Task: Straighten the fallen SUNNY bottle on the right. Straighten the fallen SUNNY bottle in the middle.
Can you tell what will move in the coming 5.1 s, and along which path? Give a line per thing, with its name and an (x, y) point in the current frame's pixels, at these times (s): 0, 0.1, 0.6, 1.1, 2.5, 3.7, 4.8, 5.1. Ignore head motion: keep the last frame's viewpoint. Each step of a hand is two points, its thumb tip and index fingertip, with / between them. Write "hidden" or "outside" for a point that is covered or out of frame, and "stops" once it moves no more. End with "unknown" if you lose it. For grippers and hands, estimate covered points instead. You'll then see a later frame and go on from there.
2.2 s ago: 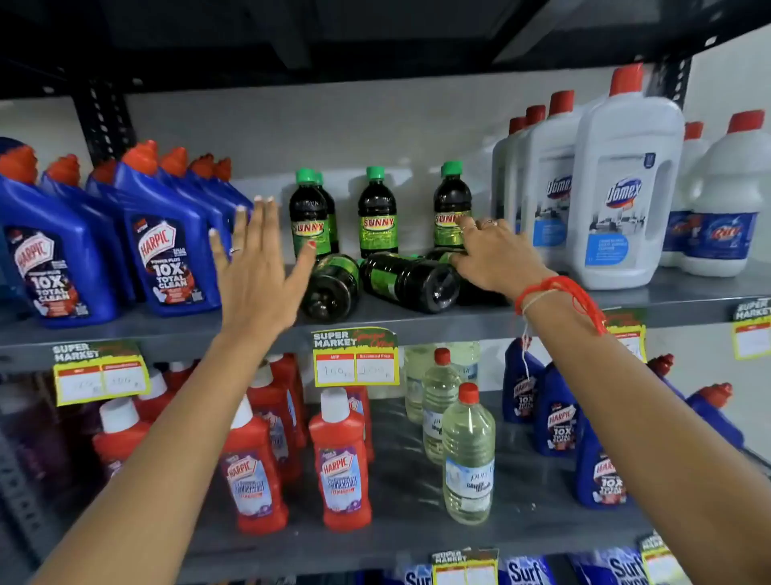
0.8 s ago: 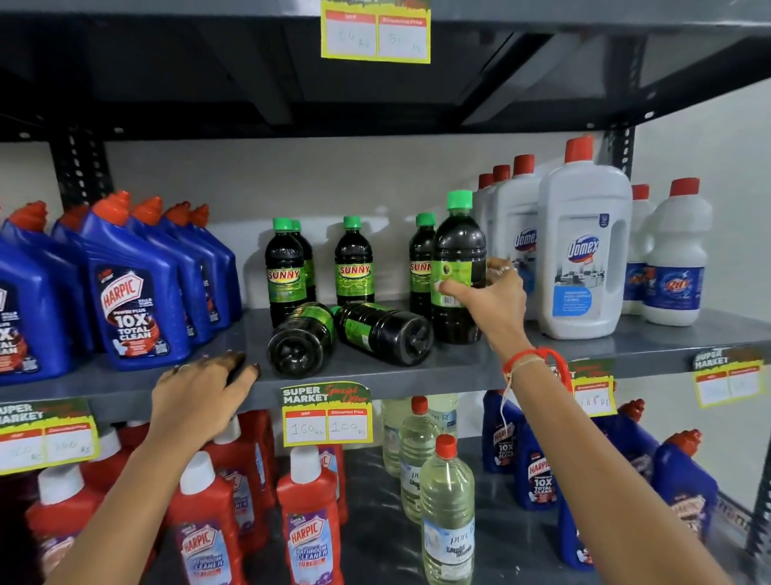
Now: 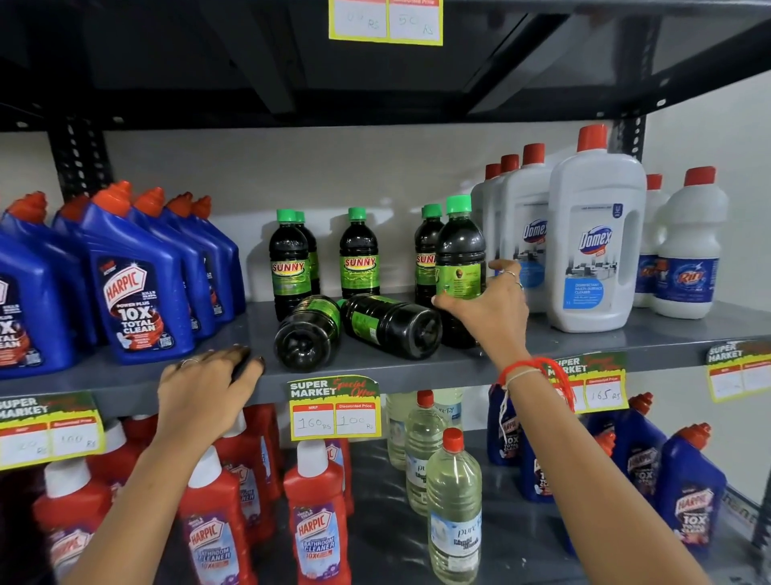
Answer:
dark SUNNY bottle with green cap: (390, 324) (390, 324) (390, 324) (390, 324) (377, 258) (383, 279) (375, 277) (377, 275)
left hand: (254, 360)/(245, 356) (255, 359)/(246, 352) (254, 359)/(246, 350) (255, 360)/(247, 353) (258, 362)/(246, 363) (258, 364)/(247, 362) (260, 363)/(248, 360) (238, 369)/(227, 358)
right hand: (434, 297)/(489, 266) (446, 297)/(483, 274) (441, 299)/(493, 271) (457, 306)/(460, 286) (348, 261)/(397, 234) (364, 311)/(400, 281) (347, 308)/(399, 246) (283, 291)/(308, 255)

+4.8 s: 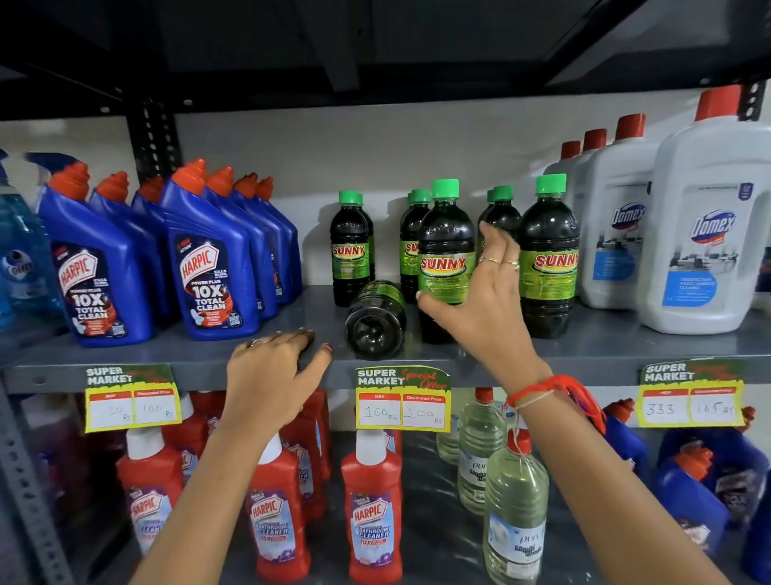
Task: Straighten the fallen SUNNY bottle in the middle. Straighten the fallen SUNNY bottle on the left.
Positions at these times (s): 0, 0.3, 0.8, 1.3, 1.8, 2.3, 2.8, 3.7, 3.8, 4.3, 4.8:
dark SUNNY bottle with green cap: (376, 320) (376, 320) (374, 325) (345, 264) (327, 267) (331, 265) (336, 264) stops
left hand: (328, 348)/(313, 344) (307, 352)/(293, 340) (306, 355)/(291, 352) stops
right hand: (418, 295)/(477, 229) (354, 274)/(379, 237) (334, 317)/(359, 306) (313, 258)/(362, 225) (308, 268)/(352, 213) (309, 306)/(368, 258) (302, 305)/(374, 268) (309, 303)/(369, 269) (312, 301)/(368, 270) (308, 310)/(369, 275) (308, 305)/(357, 279)

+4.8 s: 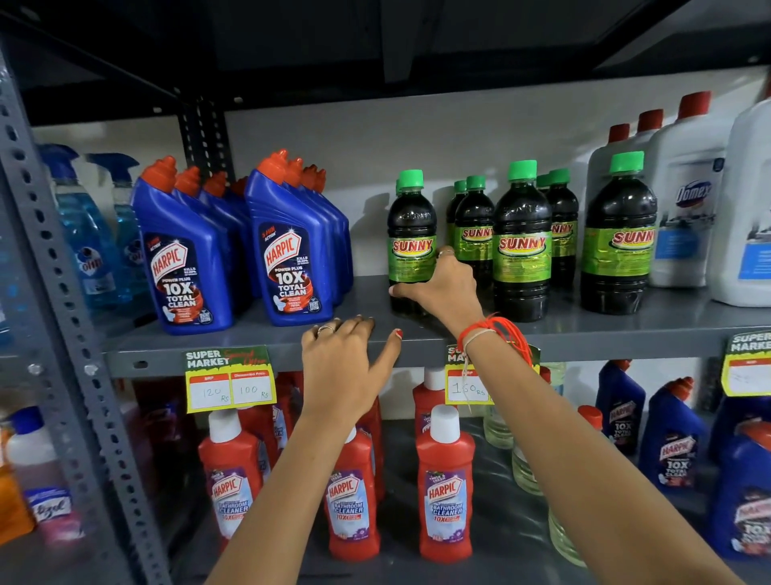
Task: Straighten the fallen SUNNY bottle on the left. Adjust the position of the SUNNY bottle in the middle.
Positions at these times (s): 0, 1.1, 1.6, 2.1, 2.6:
dark SUNNY bottle with green cap: (522, 245) (520, 244) (513, 243) (500, 243) (499, 243)
left hand: (397, 333)/(373, 332) (473, 337)/(446, 330) stops
right hand: (387, 288)/(429, 263) (501, 288)/(545, 257) (494, 285)/(537, 259) (486, 284)/(516, 265) (485, 282)/(513, 263)

